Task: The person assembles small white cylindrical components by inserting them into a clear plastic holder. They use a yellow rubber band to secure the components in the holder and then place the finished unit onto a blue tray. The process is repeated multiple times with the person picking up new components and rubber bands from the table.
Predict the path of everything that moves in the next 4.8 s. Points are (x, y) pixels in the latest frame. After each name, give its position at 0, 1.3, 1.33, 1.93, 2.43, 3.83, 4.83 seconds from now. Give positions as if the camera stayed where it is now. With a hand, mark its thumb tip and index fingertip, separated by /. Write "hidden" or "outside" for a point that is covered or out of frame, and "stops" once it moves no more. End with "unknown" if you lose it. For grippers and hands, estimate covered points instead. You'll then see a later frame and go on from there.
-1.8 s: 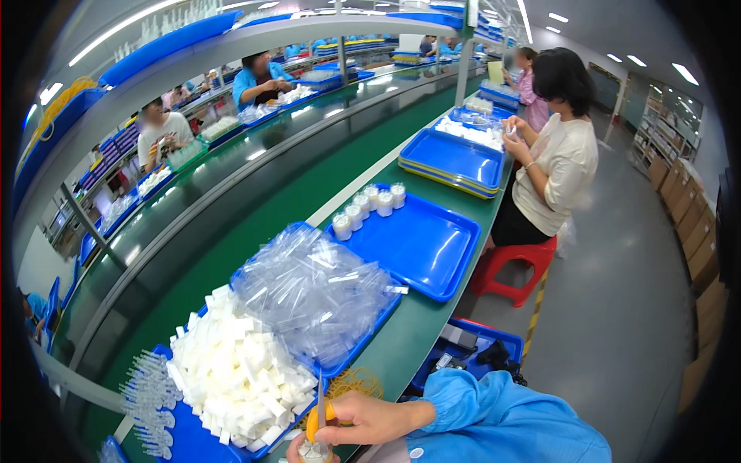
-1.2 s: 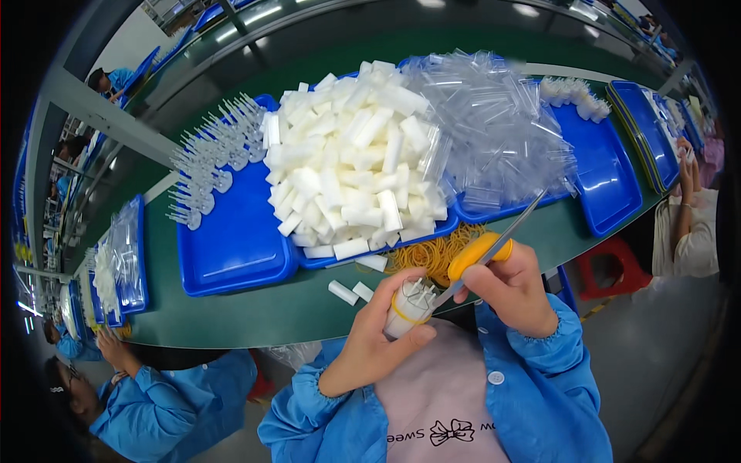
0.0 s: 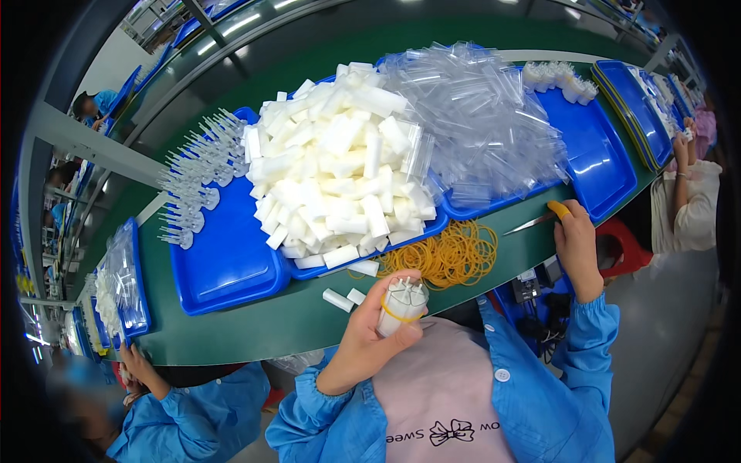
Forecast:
rubber-banded bundle of white components: (402, 307) (573, 76) (575, 77) (576, 87) (585, 88) hidden hidden
clear plastic pronged holder: hidden hidden hidden hidden hidden (176, 239) (393, 352)
white cylindrical component: (357, 297) (357, 297) (357, 297) (357, 297) (357, 297) (395, 294) (427, 273)
left hand: (423, 329)/(410, 272) (318, 274)/(321, 262) (319, 273)/(323, 261) (313, 295)/(315, 283) (313, 302)/(318, 291) (185, 237)/(174, 230) (391, 372)/(387, 351)
right hand: (559, 222)/(556, 209) (569, 62)/(573, 60) (569, 60)/(572, 60) (584, 75)/(576, 80) (573, 115)/(568, 108) (401, 313)/(387, 294) (430, 266)/(424, 242)

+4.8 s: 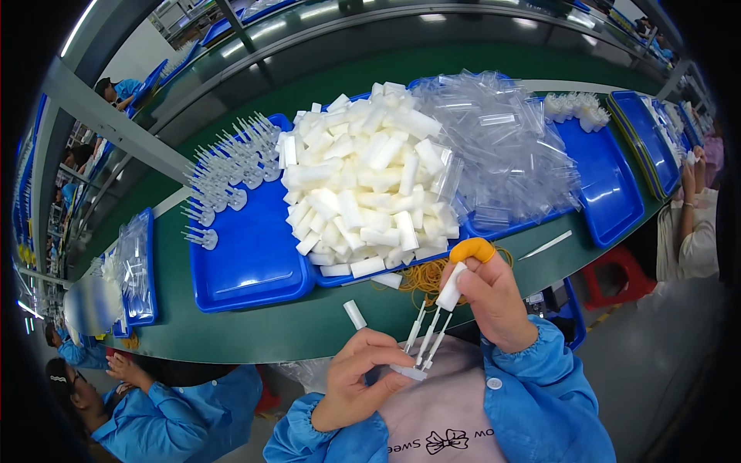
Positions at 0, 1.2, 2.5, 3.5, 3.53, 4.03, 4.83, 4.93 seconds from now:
clear plastic pronged holder: (415, 359) (319, 349) (311, 343) (397, 361) (396, 361) (328, 349) (367, 372) (373, 369)
white cylindrical component: (452, 286) (304, 323) (298, 318) hidden hidden hidden hidden hidden
white cylindrical component: (388, 279) (384, 281) (411, 282) (416, 325) (415, 326) (339, 330) (378, 356) (384, 354)
white cylindrical component: (354, 314) (354, 314) (354, 314) (354, 314) (354, 314) (354, 314) (384, 297) (384, 300)
left hand: (410, 379)/(409, 358) (318, 351)/(295, 346) (306, 345)/(292, 342) (388, 374)/(397, 369) (389, 374)/(397, 367) (328, 359)/(312, 345) (364, 382)/(363, 373) (369, 381)/(370, 372)
right hand: (456, 279)/(451, 257) (405, 297)/(400, 277) (420, 297)/(417, 277) (427, 309)/(420, 298) (426, 314)/(419, 301) (381, 321)/(372, 298) (382, 279)/(372, 273) (381, 284)/(369, 279)

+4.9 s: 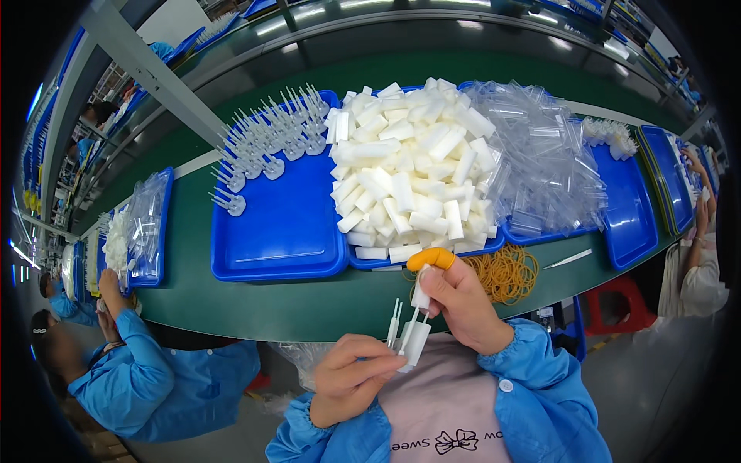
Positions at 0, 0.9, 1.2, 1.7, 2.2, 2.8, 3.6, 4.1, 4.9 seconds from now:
clear plastic pronged holder: (402, 358) (406, 361) (410, 357) (438, 344) (422, 348) (384, 333) (393, 359) (407, 360) (403, 367)
white cylindrical component: (424, 288) (419, 348) (419, 348) hidden hidden hidden hidden hidden hidden
white cylindrical component: hidden hidden hidden hidden (393, 288) (393, 288) (435, 288) (421, 316) (414, 358)
left hand: (394, 370)/(400, 360) (403, 371)/(396, 356) (411, 368)/(387, 341) (397, 307)/(392, 273) (379, 329)/(375, 305) (374, 341)/(365, 329) (386, 377)/(397, 371) (399, 386)/(415, 370) (401, 390)/(401, 372)
right hand: (424, 271)/(410, 265) (417, 336)/(413, 321) (427, 343)/(423, 326) (443, 318)/(434, 298) (430, 329)/(424, 308) (419, 306)/(416, 277) (452, 267)/(437, 269) (423, 295)/(421, 290) (414, 350)/(414, 335)

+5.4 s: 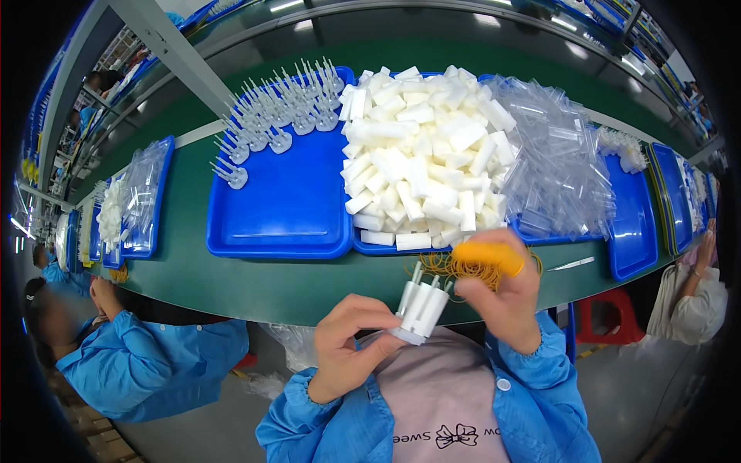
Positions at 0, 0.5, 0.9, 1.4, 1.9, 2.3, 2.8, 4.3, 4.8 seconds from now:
clear plastic pronged holder: (410, 331) (401, 320) (426, 345) (426, 350) (433, 342) (404, 324) (403, 319) (430, 333) (438, 334)
white cylindrical component: (432, 313) (413, 299) hidden hidden hidden hidden hidden hidden hidden
white cylindrical component: hidden (496, 212) (468, 278) (462, 307) (448, 337) hidden hidden hidden hidden
left hand: (400, 339)/(395, 316) (398, 334)/(395, 322) (412, 361)/(428, 355) (412, 371)/(434, 358) (425, 362)/(414, 318) (411, 339)/(385, 283) (410, 335)/(388, 282) (430, 348)/(434, 312) (432, 355)/(444, 322)
right hand: (454, 282)/(460, 255) (509, 226)/(510, 208) (489, 266)/(477, 256) (473, 293)/(465, 282) (453, 333)/(455, 319) (539, 243)/(545, 224) (511, 224)/(520, 202) (504, 326)/(509, 292) (502, 325)/(503, 301)

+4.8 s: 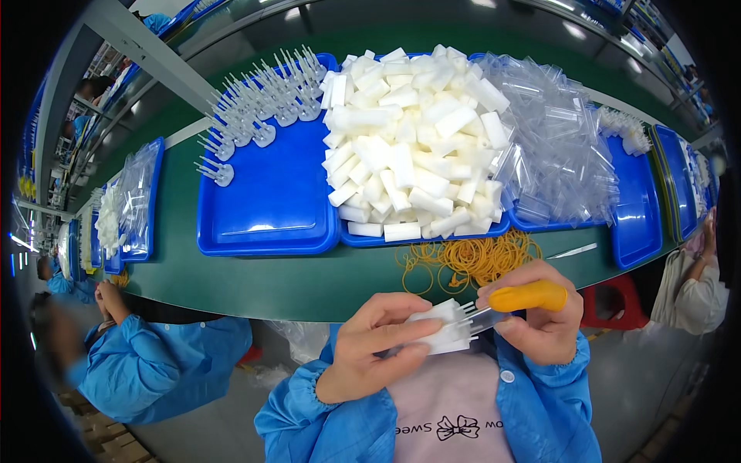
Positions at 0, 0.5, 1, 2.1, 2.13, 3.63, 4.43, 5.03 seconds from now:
clear plastic pronged holder: (428, 331) (421, 310) (425, 315) (411, 294) (411, 294) (410, 297) (422, 304) (435, 308)
clear plastic sleeve: (484, 319) (480, 299) (475, 292) (465, 283) (466, 283) hidden hidden hidden
clear plastic sleeve: hidden hidden hidden hidden hidden hidden (525, 259) (488, 281)
left hand: (423, 352)/(434, 319) (413, 329)/(407, 277) (416, 328)/(424, 298) (414, 316)/(401, 276) (413, 316)/(400, 277) (404, 315)/(395, 285) (424, 332)/(402, 297) (440, 334)/(428, 284)
right hand: (496, 322)/(496, 298) (498, 306)/(503, 273) (494, 297)/(497, 266) (490, 280)/(488, 244) (490, 280)/(488, 244) (524, 227)/(525, 196) (522, 251)/(541, 227) (492, 272)/(506, 262)

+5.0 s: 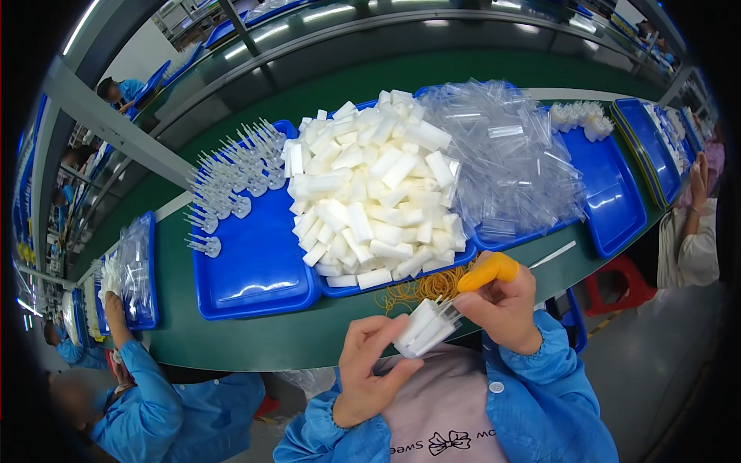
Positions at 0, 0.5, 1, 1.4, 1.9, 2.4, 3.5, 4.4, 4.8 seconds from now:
clear plastic pronged holder: (412, 340) (412, 336) (406, 324) (413, 321) (404, 324) (393, 327) (407, 333) (421, 335) (422, 336)
clear plastic sleeve: (452, 310) (446, 314) (445, 306) (451, 309) (430, 323) hidden hidden hidden hidden
clear plastic sleeve: hidden hidden hidden hidden hidden hidden (520, 305) (463, 303) (461, 307)
left hand: (422, 362)/(401, 321) (420, 357)/(410, 327) (415, 345)/(396, 312) (410, 342)/(400, 303) (405, 340)/(392, 310) (382, 339)/(380, 310) (411, 352)/(389, 324) (428, 355)/(422, 322) (426, 359)/(425, 326)
right hand: (455, 301)/(466, 290) (450, 305)/(448, 281) (456, 308)/(462, 285) (459, 313)/(466, 289) (438, 328)/(444, 306) (472, 220)/(475, 173) (514, 313)/(513, 289) (462, 314)/(477, 274) (463, 318)/(469, 278)

